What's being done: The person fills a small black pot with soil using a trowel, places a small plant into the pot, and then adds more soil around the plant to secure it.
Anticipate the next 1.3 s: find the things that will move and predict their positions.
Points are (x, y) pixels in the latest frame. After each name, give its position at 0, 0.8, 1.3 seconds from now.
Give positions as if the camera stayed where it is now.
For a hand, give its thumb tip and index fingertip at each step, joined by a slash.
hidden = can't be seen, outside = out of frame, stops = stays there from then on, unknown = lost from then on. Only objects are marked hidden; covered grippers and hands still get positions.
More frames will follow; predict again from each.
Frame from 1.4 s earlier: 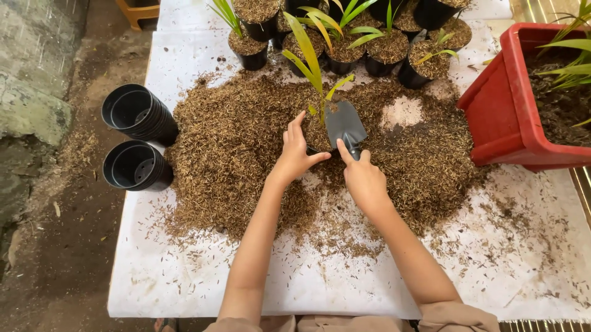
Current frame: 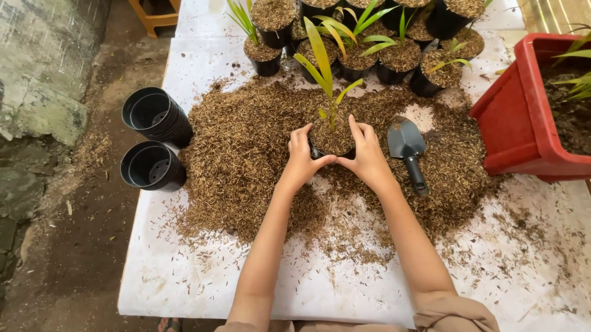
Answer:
small black pot with seedling: (331, 136) (312, 102) (287, 75)
left hand: (338, 157)/(311, 125) (314, 123)/(286, 93) (292, 93)/(262, 67)
right hand: (337, 160)/(350, 117) (316, 127)/(327, 75) (293, 96)/(299, 53)

